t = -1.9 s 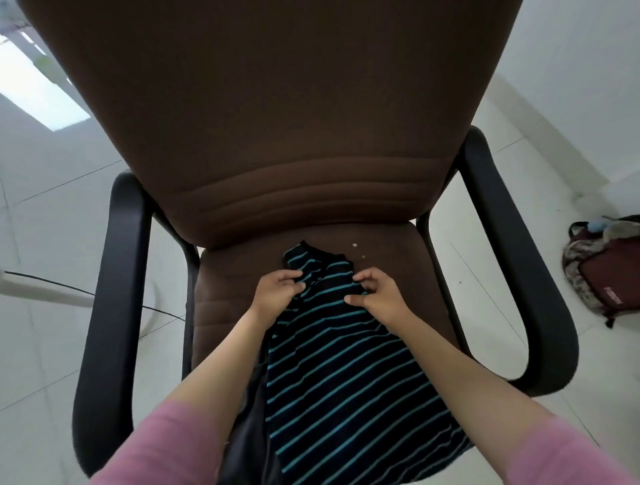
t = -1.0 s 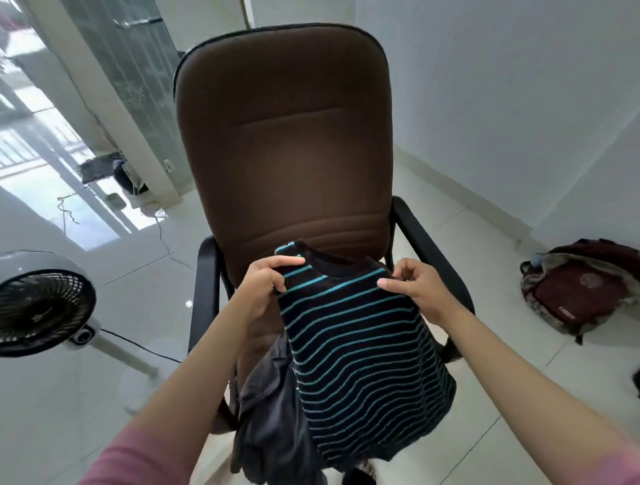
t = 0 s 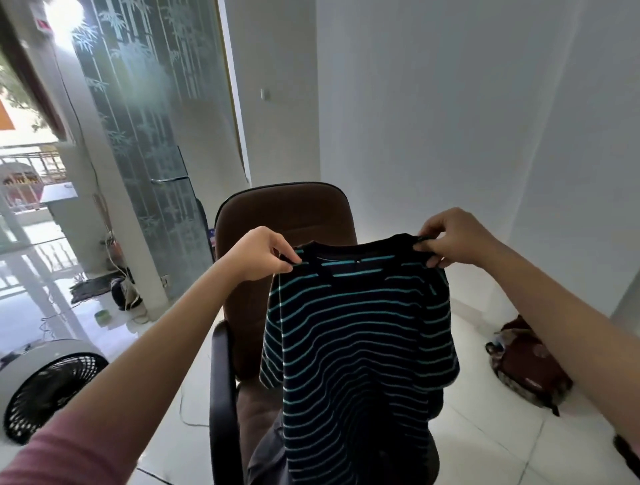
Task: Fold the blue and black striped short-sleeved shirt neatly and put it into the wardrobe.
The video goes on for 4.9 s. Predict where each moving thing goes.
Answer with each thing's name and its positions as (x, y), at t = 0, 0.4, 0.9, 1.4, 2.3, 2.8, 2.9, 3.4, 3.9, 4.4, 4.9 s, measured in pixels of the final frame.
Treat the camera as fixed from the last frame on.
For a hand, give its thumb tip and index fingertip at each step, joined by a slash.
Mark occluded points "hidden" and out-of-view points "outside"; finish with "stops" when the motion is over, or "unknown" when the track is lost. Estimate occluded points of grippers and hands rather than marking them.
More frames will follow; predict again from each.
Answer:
blue and black striped shirt: (357, 365) (363, 356) (364, 344) (371, 340) (383, 362) (378, 367) (378, 366) (379, 367) (380, 373) (381, 381) (372, 352)
left hand: (294, 268)/(303, 262) (315, 253)/(312, 246) (323, 251)/(306, 246) (324, 236)/(307, 235) (313, 256)/(316, 245) (319, 265)/(315, 258) (318, 265)/(313, 257) (315, 260)/(315, 256) (309, 261)/(315, 262) (324, 273)/(326, 267) (333, 234)/(326, 227)
right hand: (415, 248)/(418, 245) (419, 236)/(414, 235) (416, 234)/(430, 235) (420, 223)/(431, 217) (421, 243)/(426, 231) (412, 257)/(416, 247) (413, 256)/(417, 247) (416, 251)/(422, 241) (411, 252)/(418, 245) (412, 250)/(423, 245) (421, 221)/(432, 213)

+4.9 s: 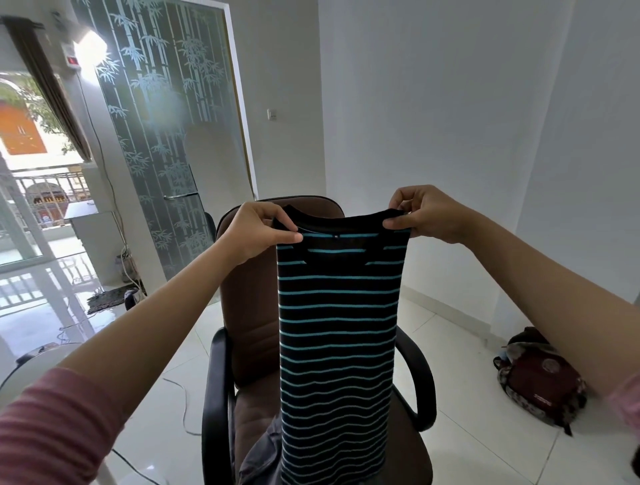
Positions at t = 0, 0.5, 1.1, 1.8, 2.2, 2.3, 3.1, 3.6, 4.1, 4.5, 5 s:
blue and black striped shirt: (337, 348) (337, 351) (334, 356) (320, 347) (313, 321) (315, 308) (328, 260) (357, 354) (357, 418) (349, 424) (343, 435)
left hand: (302, 240)/(297, 233) (289, 248)/(289, 239) (283, 249)/(289, 240) (273, 253)/(278, 244) (276, 242)/(280, 234) (280, 235)/(283, 226) (300, 236)/(302, 227) (325, 348)/(327, 333) (335, 454)/(337, 439) (314, 397)/(317, 389) (311, 395)/(308, 388)
right hand: (385, 227)/(393, 220) (373, 234)/(377, 224) (369, 237)/(371, 230) (354, 236)/(352, 222) (345, 230)/(344, 216) (344, 225)/(343, 212) (339, 226)/(338, 218) (374, 325)/(368, 315) (388, 423)/(383, 410) (369, 382)/(372, 375) (357, 387)/(360, 381)

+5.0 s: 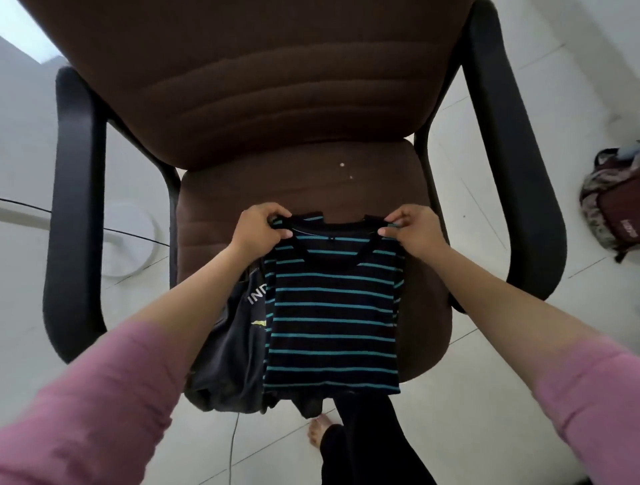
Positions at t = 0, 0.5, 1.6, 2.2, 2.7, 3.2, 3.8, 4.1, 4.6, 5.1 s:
blue and black striped shirt: (333, 310) (332, 308) (333, 304) (332, 307) (334, 306) (320, 308) hidden hidden hidden hidden
left hand: (293, 235)/(291, 218) (289, 245)/(278, 219) (284, 239)/(278, 233) (291, 273)/(290, 258) (291, 275)/(296, 262) (250, 284)/(259, 261) unknown
right hand: (378, 233)/(387, 225) (383, 244)/(392, 229) (387, 233)/(405, 227) (371, 266)/(378, 246) (373, 262)/(372, 245) (394, 293)/(420, 262) unknown

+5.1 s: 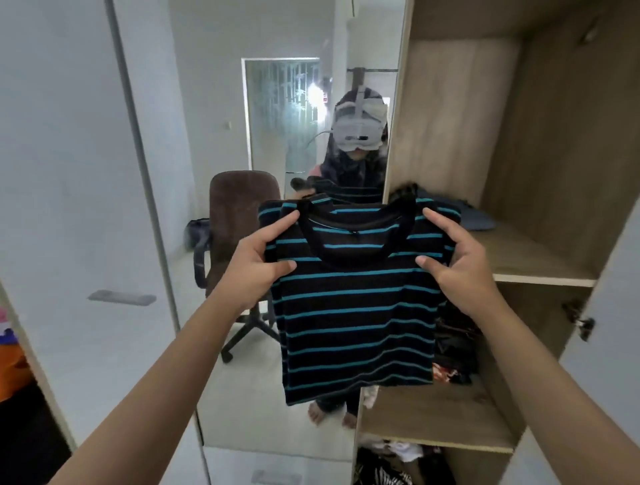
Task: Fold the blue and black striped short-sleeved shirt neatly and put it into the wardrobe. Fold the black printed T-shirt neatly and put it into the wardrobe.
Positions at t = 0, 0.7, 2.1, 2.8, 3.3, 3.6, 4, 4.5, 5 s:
blue and black striped shirt: (357, 300) (504, 198) (470, 231) (465, 237) (473, 235) (473, 235) (473, 235) hidden hidden
left hand: (296, 265)/(297, 214) (448, 159)/(464, 111) (460, 250)/(446, 236) (453, 238)/(441, 230) (443, 244)/(430, 245) (417, 269)/(410, 261) outside/(183, 482) unknown
right hand: (416, 258)/(421, 210) (570, 159)/(592, 111) (482, 254)/(482, 241) (461, 237)/(460, 233) (469, 234)/(470, 232) (434, 253)/(433, 235) (247, 431)/(245, 394) unknown

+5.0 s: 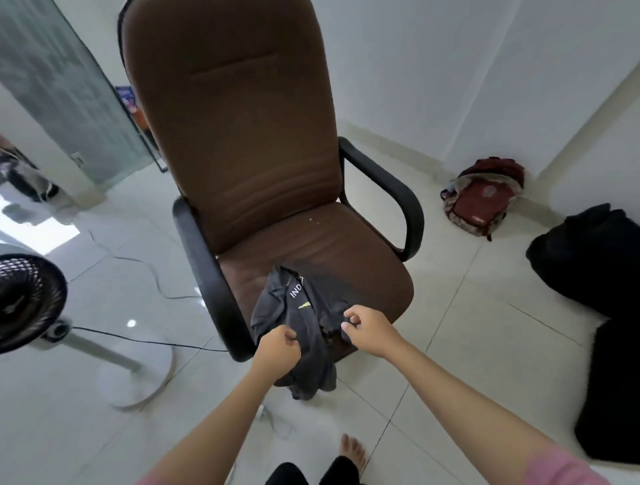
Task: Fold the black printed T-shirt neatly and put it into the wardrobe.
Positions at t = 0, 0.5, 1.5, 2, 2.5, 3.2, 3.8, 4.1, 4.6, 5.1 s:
black printed T-shirt: (305, 322) (305, 322) (308, 312) (321, 292) (346, 285) (351, 268) (351, 269) (352, 270) (349, 260) (350, 248)
left hand: (293, 340)/(297, 339) (290, 318)/(288, 313) (280, 306)/(280, 301) (274, 267)/(279, 257) (279, 228)/(299, 212) (269, 209)/(290, 189) (273, 205)/(309, 199) (304, 203)/(316, 187) (275, 168)/(293, 140) (220, 166)/(230, 134)
right hand: (343, 325)/(346, 317) (315, 285)/(314, 286) (305, 275)/(300, 265) (333, 248)/(325, 238) (369, 253)/(364, 240) (370, 220)/(363, 208) (374, 217)/(364, 206) (373, 214)/(364, 204) (385, 212)/(371, 190) (393, 168)/(388, 154)

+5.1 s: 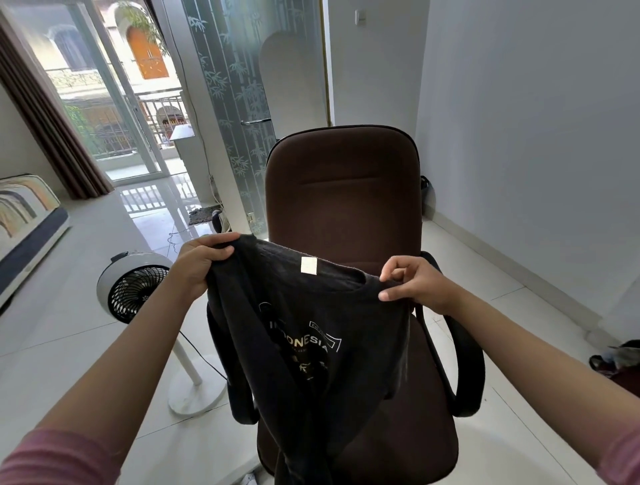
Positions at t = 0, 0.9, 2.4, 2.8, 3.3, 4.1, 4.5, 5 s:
black printed T-shirt: (310, 355) (345, 302) (346, 295) (350, 295) (342, 286) (358, 287) (363, 290) (358, 288)
left hand: (235, 254)/(242, 236) (226, 217)/(256, 208) (264, 176)/(270, 169) (264, 175)/(270, 164) (265, 141)/(272, 127) (260, 170)/(267, 162) (280, 167)/(271, 156) (279, 169)/(273, 153)
right hand: (381, 298)/(382, 283) (402, 174)/(386, 166) (412, 162)/(404, 164) (407, 169)/(408, 165) (400, 190)/(394, 191) (400, 155)/(408, 142) (415, 130)/(427, 114) (411, 132)/(424, 117)

